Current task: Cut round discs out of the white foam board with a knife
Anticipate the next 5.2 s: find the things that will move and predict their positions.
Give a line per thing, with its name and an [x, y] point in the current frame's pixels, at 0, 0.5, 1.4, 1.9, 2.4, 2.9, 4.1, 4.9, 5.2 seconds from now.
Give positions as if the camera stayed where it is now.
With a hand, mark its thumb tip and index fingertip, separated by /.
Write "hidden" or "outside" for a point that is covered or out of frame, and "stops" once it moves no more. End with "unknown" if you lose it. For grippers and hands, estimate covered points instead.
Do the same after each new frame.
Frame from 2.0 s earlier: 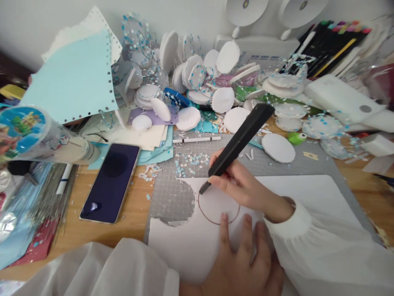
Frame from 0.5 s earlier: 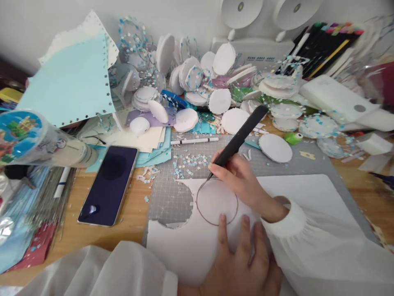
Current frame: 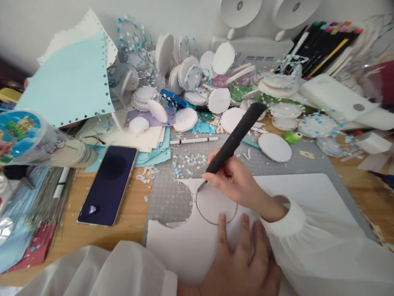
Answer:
black utility knife: [232, 143] [240, 137] [236, 142] [238, 141] [243, 137] [239, 139] [292, 147] [357, 171] [352, 178]
left hand: [272, 261]/[269, 248] [272, 261]/[269, 248] [273, 261]/[269, 247] [272, 262]/[268, 247] [272, 263]/[269, 248] [273, 261]/[268, 248] [267, 293]/[259, 235] [223, 183]/[217, 183] [224, 187]/[213, 183]
right hand: [203, 174]/[210, 166] [213, 161]/[218, 160] [204, 171]/[213, 164] [208, 165]/[216, 163] [210, 162]/[218, 161] [207, 166]/[217, 163] [252, 143]/[264, 156] [314, 156]/[301, 165] [307, 162]/[286, 156]

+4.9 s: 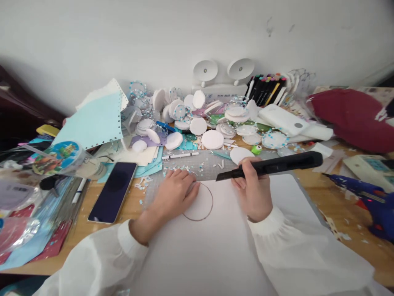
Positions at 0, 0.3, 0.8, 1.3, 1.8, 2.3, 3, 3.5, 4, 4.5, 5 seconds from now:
black utility knife: [268, 167] [260, 171] [254, 167] [251, 181] [252, 184] [250, 189] [259, 187] [261, 192] [259, 203] [256, 201] [266, 189]
left hand: [197, 184]/[196, 186] [200, 188]/[193, 187] [200, 194]/[192, 189] [200, 194]/[187, 190] [200, 194]/[187, 191] [192, 185]/[187, 191] stops
right hand: [243, 160]/[244, 167] [237, 163]/[231, 161] [222, 172]/[221, 170] [214, 180]/[213, 178] [212, 183]/[211, 181] [210, 185]/[209, 184] [216, 181]/[218, 186] [218, 183]/[218, 186] [216, 190]/[216, 192] [213, 187]/[216, 192] [219, 179]/[224, 187]

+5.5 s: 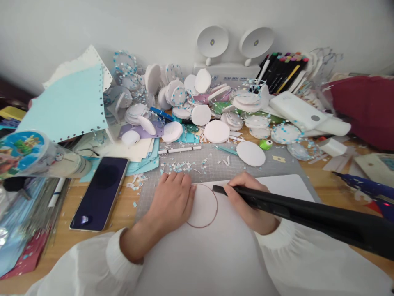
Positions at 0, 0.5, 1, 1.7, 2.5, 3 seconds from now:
black utility knife: [289, 209] [281, 202] [282, 217] [292, 211] [289, 220] [296, 179]
left hand: [194, 186]/[188, 192] [194, 187]/[188, 192] [194, 187]/[188, 192] [194, 187]/[188, 191] [194, 187]/[188, 192] [198, 203]/[197, 188]
right hand: [226, 186]/[231, 194] [221, 185]/[221, 190] [221, 190]/[226, 199] [229, 186]/[229, 197] [226, 190]/[235, 204] [246, 167]/[248, 179]

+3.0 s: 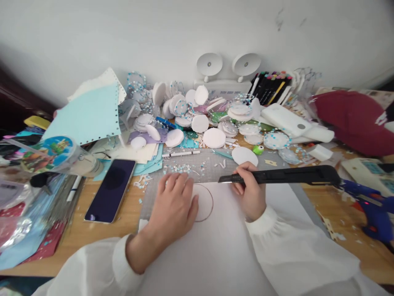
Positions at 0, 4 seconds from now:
black utility knife: [277, 176] [238, 225]
left hand: [196, 197]/[195, 186] outside/[274, 280]
right hand: [237, 167]/[239, 177] [209, 220]/[207, 225]

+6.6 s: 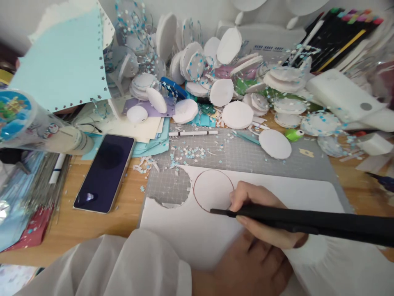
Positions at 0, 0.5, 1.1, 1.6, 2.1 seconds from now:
black utility knife: hidden [296, 242] [299, 240] [303, 195] [307, 209]
left hand: [274, 283]/[286, 258] [278, 289]/[282, 263] outside/[294, 259] outside/[298, 253] outside/[297, 254]

